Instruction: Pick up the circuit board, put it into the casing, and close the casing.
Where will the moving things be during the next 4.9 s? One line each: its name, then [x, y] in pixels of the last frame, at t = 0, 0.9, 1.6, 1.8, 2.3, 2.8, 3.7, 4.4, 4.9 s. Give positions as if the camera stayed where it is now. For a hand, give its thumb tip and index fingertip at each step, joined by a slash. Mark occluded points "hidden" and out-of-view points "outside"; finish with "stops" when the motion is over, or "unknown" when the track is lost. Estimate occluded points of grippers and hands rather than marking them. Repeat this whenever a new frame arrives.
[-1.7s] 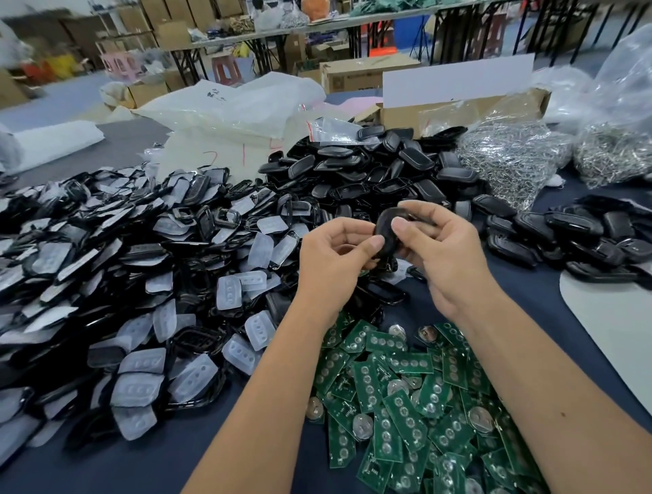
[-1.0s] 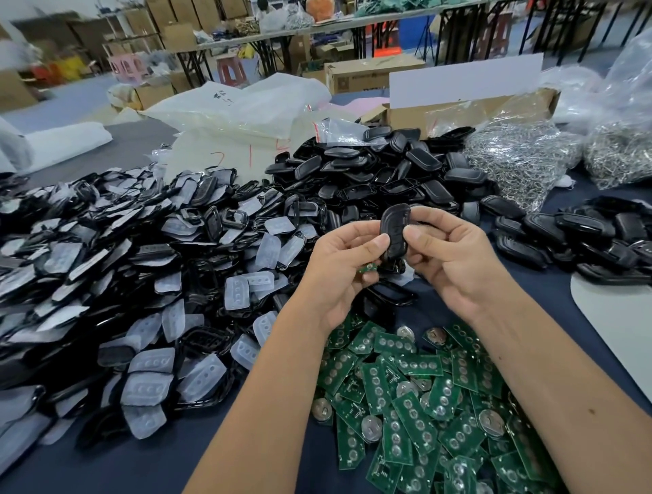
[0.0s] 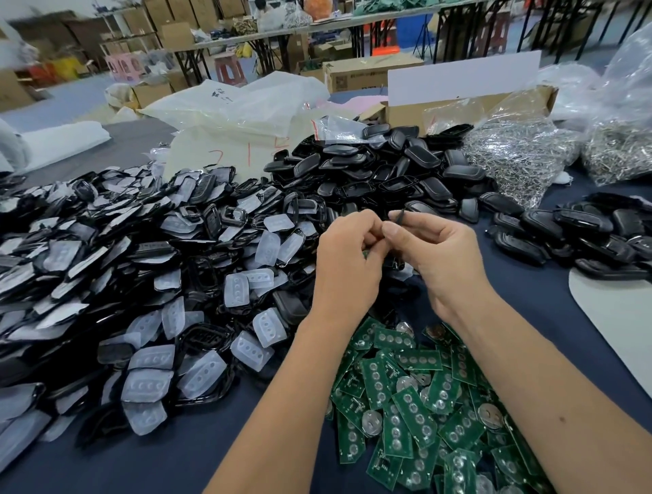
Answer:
black key fob cover with button pad: [395, 222] [401, 229] [393, 234] [392, 235] [395, 239] [396, 237] [399, 243] [379, 233] [379, 235]
black key fob back shell: hidden [356, 250] [350, 225] [359, 233] [373, 230] [388, 243] [397, 248] [379, 241] [378, 245]
green circuit board: [359, 262] [354, 255] [352, 227] [360, 233] [374, 229] hidden hidden hidden hidden
left hand: [382, 241]/[379, 245] [364, 255]/[346, 231] [356, 225]/[355, 235] [363, 241]/[366, 241] [376, 236]/[377, 234] [403, 250]/[404, 241] [388, 258]/[392, 243] [393, 258]/[376, 243] [395, 257]/[389, 245]
right hand: [385, 228]/[389, 216] [412, 219]/[398, 212] [406, 225]/[390, 216] [406, 228]/[390, 218] [405, 227]/[396, 222] [401, 224]/[402, 222] [393, 252]/[395, 236] [397, 226]/[392, 231] [397, 220]/[408, 252]

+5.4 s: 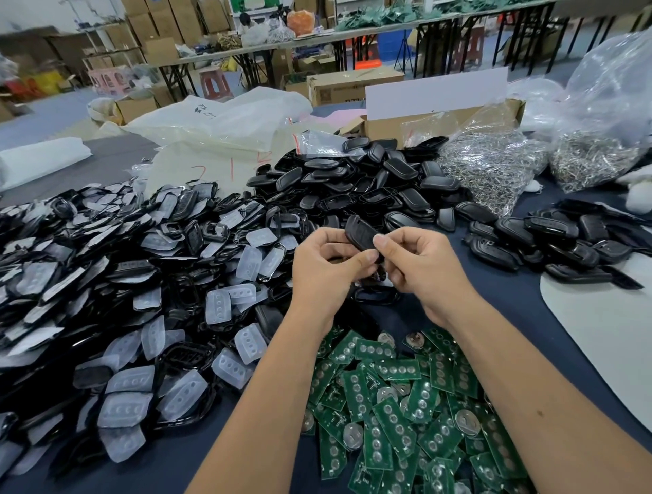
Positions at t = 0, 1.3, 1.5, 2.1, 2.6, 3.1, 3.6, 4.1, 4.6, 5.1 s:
black key fob back shell: hidden hidden hidden [336, 210] [308, 242] [342, 250] [342, 254] [345, 254] [352, 253] [351, 249]
green circuit board: hidden hidden hidden [300, 346] [324, 342] [373, 238] [383, 227] [352, 252] [357, 256] [355, 250]
left hand: [374, 256]/[358, 246] [388, 228]/[400, 215] [382, 215]/[390, 209] [327, 208]/[332, 207] [299, 245]/[299, 237] [326, 258]/[332, 247] [320, 261]/[331, 249] [328, 259]/[345, 246] [332, 260]/[350, 249] [353, 259]/[348, 247]
right hand: [375, 236]/[378, 254] [398, 261]/[423, 261] [399, 288]/[411, 268] [375, 258]/[378, 212] [316, 345]/[324, 324] [379, 236]/[367, 216] [377, 236]/[379, 225] [356, 248]/[354, 238] [362, 248]/[366, 246] [361, 249]/[370, 248]

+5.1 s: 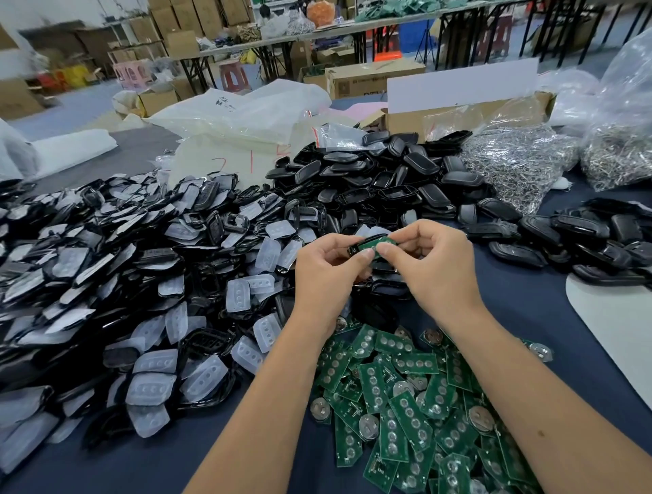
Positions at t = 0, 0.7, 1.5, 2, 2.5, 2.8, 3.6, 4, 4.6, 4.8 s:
black key fob back shell: [369, 243] [372, 239] [183, 232] [142, 260] [176, 239] [229, 230] [363, 269] [382, 280] stops
green circuit board: [373, 244] [375, 240] [197, 232] [160, 255] [209, 239] [238, 229] [368, 270] [387, 282] [381, 279] [382, 279]
black key fob cover with button pad: hidden hidden hidden hidden [230, 204] [272, 213] [388, 236] [393, 251] [381, 233] [382, 234]
left hand: [371, 253]/[366, 241] [365, 247]/[363, 236] [169, 232]/[167, 217] [130, 256]/[121, 246] [163, 239]/[156, 228] [218, 226]/[216, 213] [353, 224]/[358, 220] [383, 259]/[381, 257] [370, 246]/[371, 243] [369, 246]/[372, 245]
right hand: [379, 243]/[389, 243] [375, 237]/[403, 228] [218, 201]/[228, 206] [165, 224]/[131, 225] [235, 201]/[237, 199] [305, 223]/[297, 223] [396, 233]/[395, 225] [394, 229]/[399, 216] [393, 236]/[396, 221] [394, 237]/[393, 217]

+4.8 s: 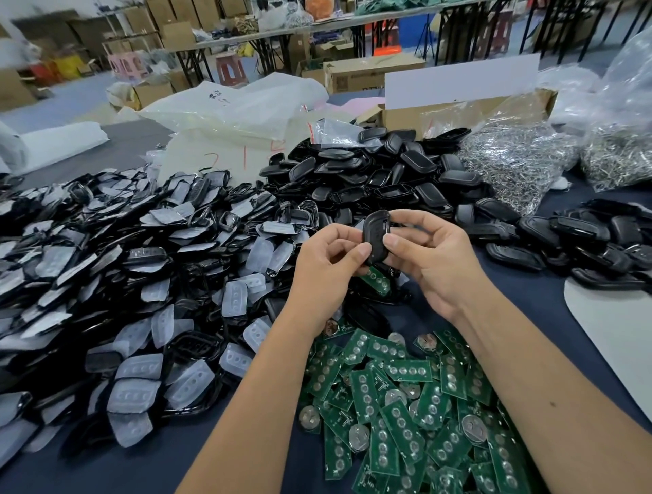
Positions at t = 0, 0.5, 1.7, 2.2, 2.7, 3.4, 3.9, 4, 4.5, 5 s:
black key fob back shell: [377, 281] [382, 283] [374, 283] [332, 244] [346, 242] [363, 237] [378, 257] [377, 259] [380, 255] [378, 261]
green circuit board: [376, 281] [381, 283] [375, 284] [333, 244] [346, 244] [364, 235] hidden hidden hidden hidden
black key fob cover with button pad: [376, 235] [384, 230] [398, 231] [386, 238] [379, 247] [378, 250] [389, 240] [387, 244] [382, 249] [379, 256]
left hand: [363, 247]/[366, 246] [369, 242]/[374, 245] [390, 278]/[366, 257] [337, 234]/[342, 227] [347, 239]/[347, 238] [363, 243]/[358, 251] [386, 259]/[386, 253] [388, 265]/[385, 257] [372, 268]/[375, 252] [374, 271]/[374, 248]
right hand: [388, 239]/[388, 218] [395, 234]/[392, 217] [412, 215]/[398, 215] [399, 225]/[380, 221] [388, 235]/[372, 230] [383, 234]/[378, 231] [377, 235]/[387, 230] [376, 237]/[388, 237] [378, 254]/[379, 235] [375, 262]/[378, 250]

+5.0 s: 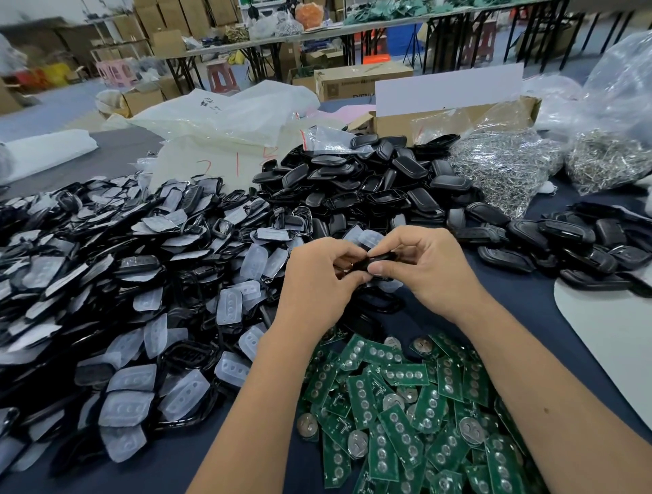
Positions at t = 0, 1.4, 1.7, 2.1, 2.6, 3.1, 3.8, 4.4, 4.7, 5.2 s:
black key fob back shell: [373, 266] [357, 253] [360, 247] [358, 249] [350, 241] [366, 269] [363, 268] [367, 252] [368, 249] [369, 255]
black key fob cover with button pad: [374, 261] [358, 246] [361, 240] [360, 243] [352, 237] [366, 263] [363, 263] [367, 247] [368, 244] [369, 250]
left hand: [369, 276]/[369, 253] [373, 265]/[356, 246] [365, 250]/[359, 235] [348, 238]/[357, 226] [354, 242]/[353, 229] [351, 257]/[350, 262] [348, 257]/[353, 257] [356, 257]/[354, 247] [359, 255]/[355, 244] [356, 264]/[354, 248]
right hand: [370, 267]/[373, 255] [375, 237]/[377, 262] [378, 236]/[382, 259] [373, 239]/[360, 244] [372, 240]/[367, 245] [365, 282]/[361, 245] [363, 277]/[366, 251] [377, 250]/[372, 241] [377, 254]/[374, 237] [366, 261]/[367, 244]

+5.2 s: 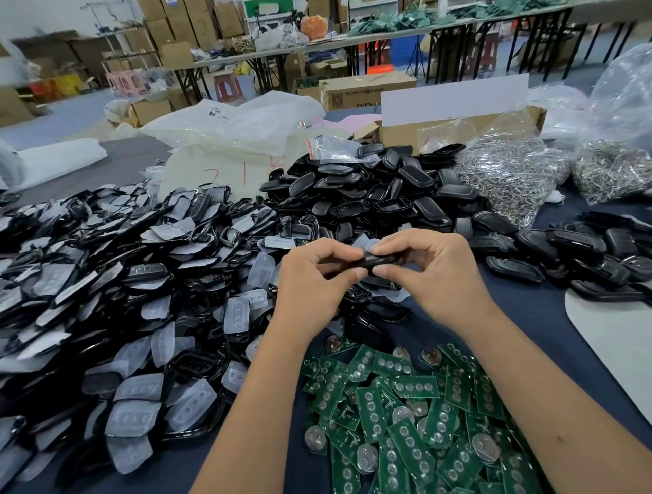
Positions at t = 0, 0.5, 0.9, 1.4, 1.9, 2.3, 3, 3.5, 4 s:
black key fob back shell: [377, 264] [381, 264] [362, 252] [367, 263] [367, 263] [370, 262] [368, 260] [368, 260] [397, 245]
black key fob cover with button pad: [377, 259] [381, 259] [364, 247] [367, 255] [368, 256] [371, 255] [370, 254] [369, 254] [400, 239]
left hand: [363, 273]/[361, 258] [373, 280]/[358, 264] [368, 264]/[351, 236] [381, 274]/[370, 258] [382, 274]/[371, 261] [374, 265]/[371, 256] [359, 253]/[359, 253] [341, 250]/[354, 255] [372, 238]/[385, 238]
right hand: [374, 270]/[375, 253] [372, 269]/[374, 254] [392, 238]/[380, 237] [385, 244]/[390, 271] [383, 243]/[395, 277] [386, 242]/[390, 271] [372, 273]/[370, 247] [371, 269]/[370, 241] [385, 252]/[386, 254]

